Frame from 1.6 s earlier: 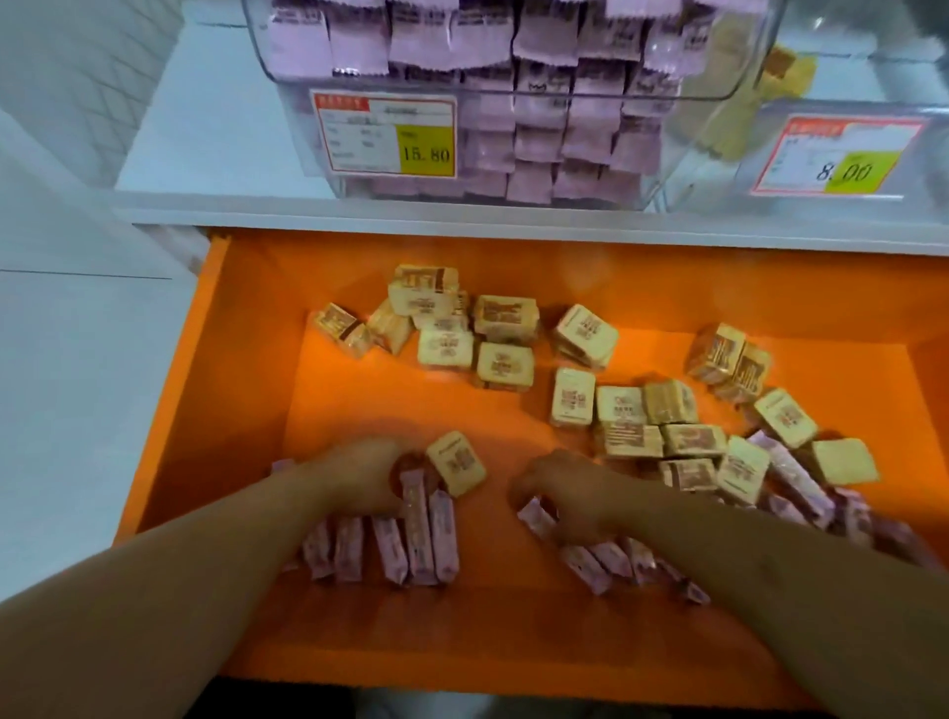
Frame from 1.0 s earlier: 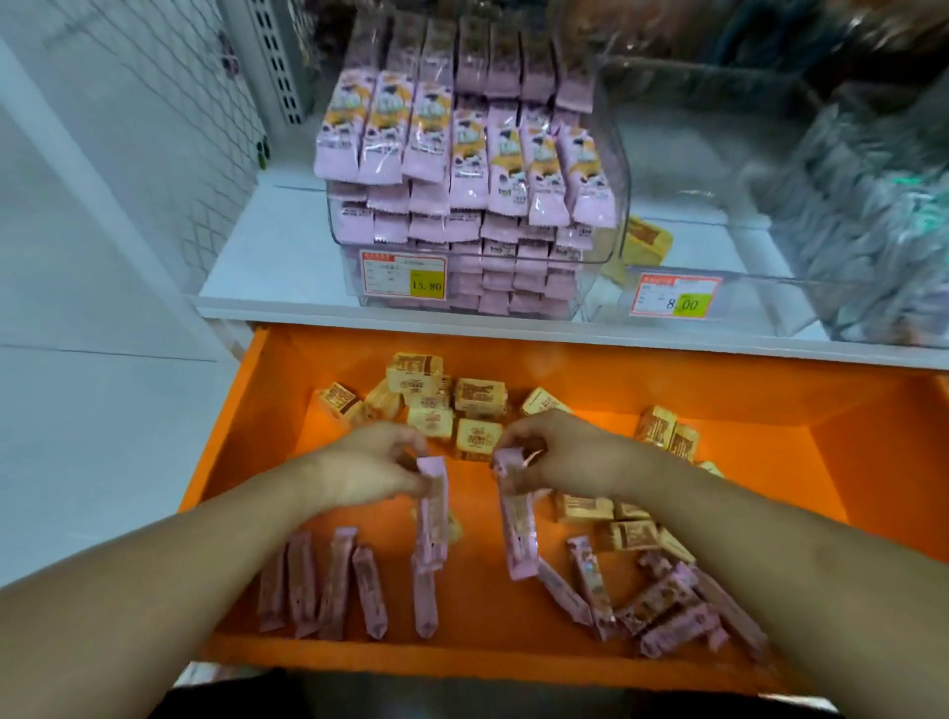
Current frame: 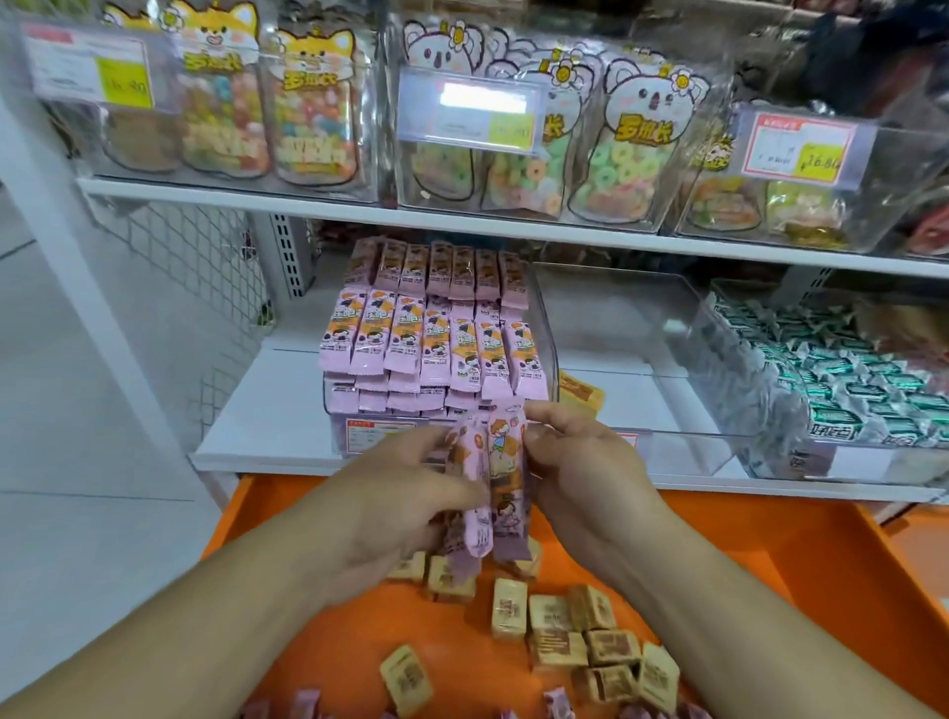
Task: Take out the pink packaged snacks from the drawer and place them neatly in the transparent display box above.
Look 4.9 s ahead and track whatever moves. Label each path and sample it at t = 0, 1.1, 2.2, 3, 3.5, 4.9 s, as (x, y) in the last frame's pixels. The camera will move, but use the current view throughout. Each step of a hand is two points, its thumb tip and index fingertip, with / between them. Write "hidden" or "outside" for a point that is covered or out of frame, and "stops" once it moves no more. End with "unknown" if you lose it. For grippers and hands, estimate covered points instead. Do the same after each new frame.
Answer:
pink snack packet: (472, 489) (459, 408) (437, 342) (430, 325) stops
pink snack packet: (509, 477) (498, 409) (466, 340) (484, 339) stops
pink snack packet: outside outside outside outside outside (518, 557)
pink snack packet: outside outside outside outside outside (569, 583)
left hand: (482, 504)/(490, 462) (481, 469)/(468, 350) (445, 359)/(435, 303) (561, 596)/(551, 569) outside/(556, 696) (533, 505)/(542, 524)
right hand: (530, 443)/(511, 414) (497, 469)/(511, 370) (469, 365)/(468, 312) (608, 549)/(597, 504) outside/(636, 705) (574, 521)/(575, 487)

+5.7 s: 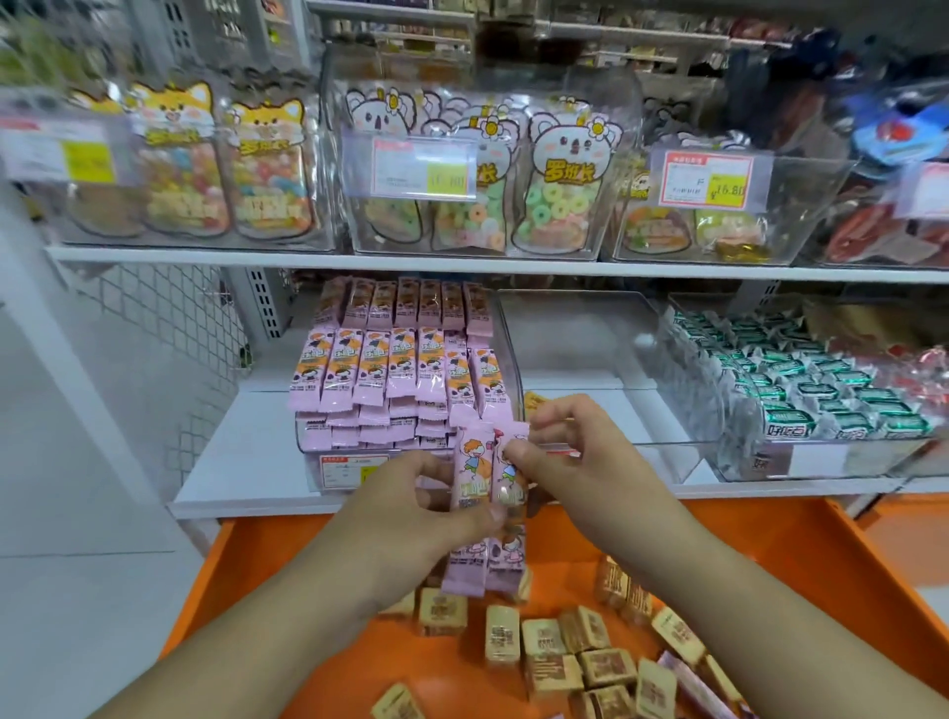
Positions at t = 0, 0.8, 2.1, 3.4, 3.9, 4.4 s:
pink snack packet: (470, 507) (488, 420) (461, 362) stops
pink snack packet: (509, 504) (527, 418) (490, 363) stops
pink snack packet: (697, 686) (697, 686) (697, 686) (697, 686) (697, 680) (679, 669)
left hand: (515, 513)/(478, 478) (518, 475)/(504, 396) (476, 395)/(466, 347) (593, 587)/(583, 547) unknown
right hand: (505, 441)/(529, 423) (505, 480)/(510, 382) (493, 399)/(493, 343) (613, 550)/(601, 521) (710, 696)/(680, 661) (677, 662)/(670, 655)

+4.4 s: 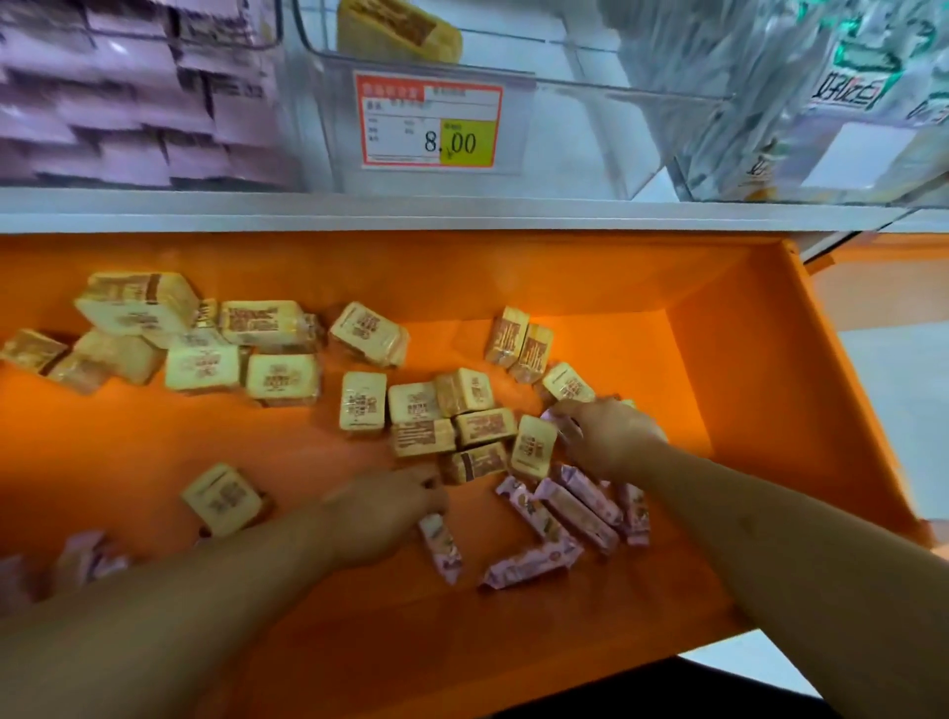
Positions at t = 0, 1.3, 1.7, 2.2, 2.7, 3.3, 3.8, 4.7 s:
pink snack packet: (439, 543) hidden hidden hidden hidden hidden outside outside
pink snack packet: (564, 426) hidden hidden hidden hidden hidden outside outside

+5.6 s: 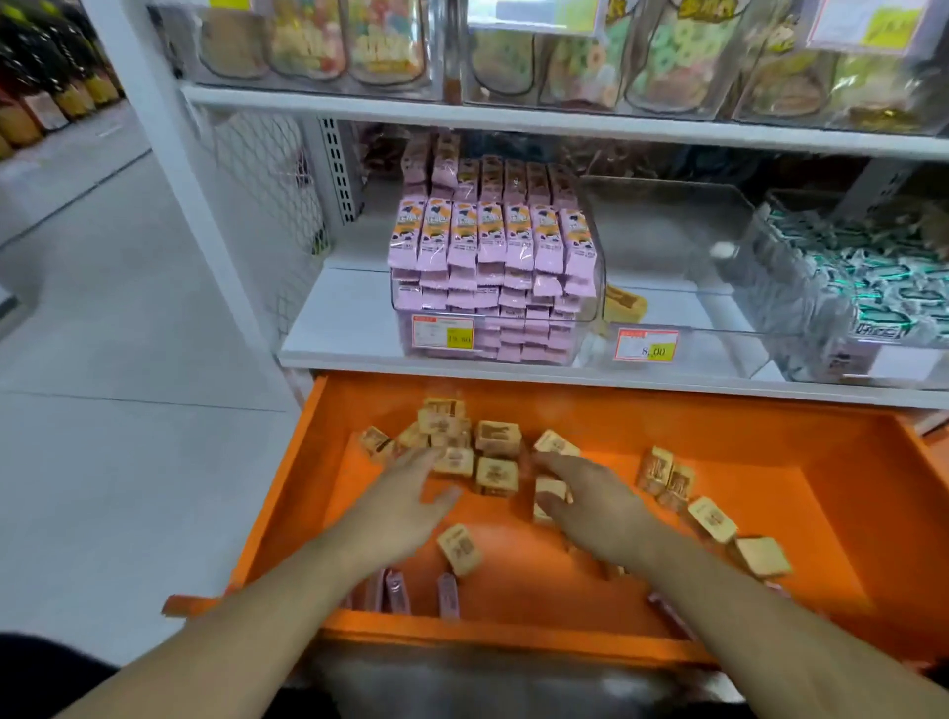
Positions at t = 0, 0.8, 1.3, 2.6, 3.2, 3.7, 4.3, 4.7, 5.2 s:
pink snack packet: (397, 592) (402, 614) (429, 520) (515, 343) (488, 301) (540, 336) (527, 273) (504, 250) (485, 208)
pink snack packet: (448, 596) (447, 611) (469, 526) (566, 300) (593, 310) (579, 341) (566, 279) (545, 252) (519, 207)
left hand: (461, 484)/(450, 443) (381, 586)/(393, 568) (424, 510)/(424, 490) (521, 361)/(534, 313) (498, 320)/(496, 288) (559, 373)/(560, 329) (561, 317)/(520, 267) (518, 322)/(528, 230) (497, 281)/(511, 190)
right hand: (539, 493)/(527, 453) (468, 618)/(433, 606) (491, 536)/(464, 511) (544, 346)/(555, 336) (624, 336)/(603, 297) (575, 314)/(577, 284) (541, 361)/(562, 278) (536, 311)/(544, 246) (520, 262)/(519, 203)

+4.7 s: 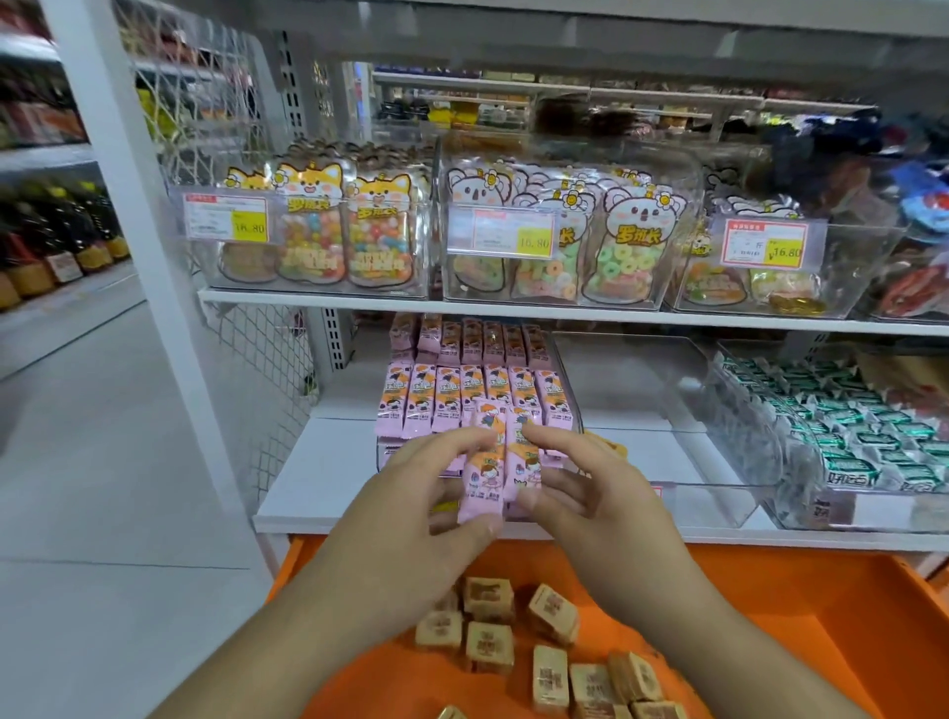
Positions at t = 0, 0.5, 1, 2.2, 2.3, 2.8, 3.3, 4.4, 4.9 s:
pink snack packet: (483, 463) (469, 414) (449, 357) (451, 338) stops
pink snack packet: (522, 460) (503, 412) (476, 356) (476, 339) stops
left hand: (500, 513)/(505, 425) (478, 465)/(488, 381) (454, 372)/(450, 326) (456, 349)/(454, 318) (457, 348)/(453, 319) (452, 340)/(450, 314) (455, 343)/(452, 317) (528, 621)/(530, 553) outside/(600, 683)
right hand: (518, 492)/(521, 430) (499, 441)/(496, 388) (479, 360)/(472, 334) (471, 347)/(470, 321) (471, 348)/(470, 321) (476, 342)/(465, 312) (470, 344)/(467, 307) (596, 611)/(578, 529) outside/(712, 663)

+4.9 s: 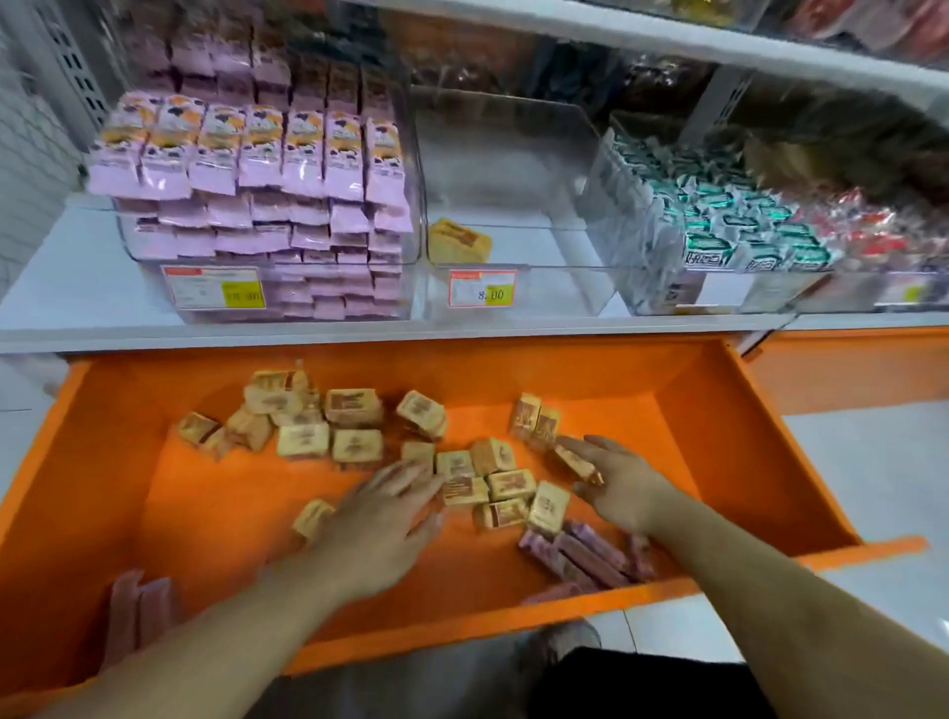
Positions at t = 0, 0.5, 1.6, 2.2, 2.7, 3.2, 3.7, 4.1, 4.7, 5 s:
pink snack packet: (555, 559) (570, 554) (550, 529) (452, 381) (375, 382) (345, 328) (329, 287) (307, 214) (252, 163) (212, 56)
pink snack packet: (639, 556) (639, 539) (634, 537) (540, 412) (425, 339) (387, 290) (381, 252) (360, 201) (293, 131) (271, 60)
left hand: (446, 511)/(450, 464) (556, 547)/(577, 527) (533, 538)/(551, 511) (438, 375)/(429, 363) (404, 325)/(418, 333) (400, 315)/(383, 281) (361, 262)/(347, 240) (370, 306)/(341, 226) (305, 282)/(316, 154) (310, 217)/(296, 57)
right hand: (575, 483)/(556, 437) (647, 515)/(626, 493) (635, 537)/(618, 532) (538, 347)/(507, 335) (471, 276)/(439, 264) (441, 261)/(452, 257) (433, 265)/(434, 243) (392, 309)/(411, 235) (349, 258)/(354, 196) (344, 242)/(337, 140)

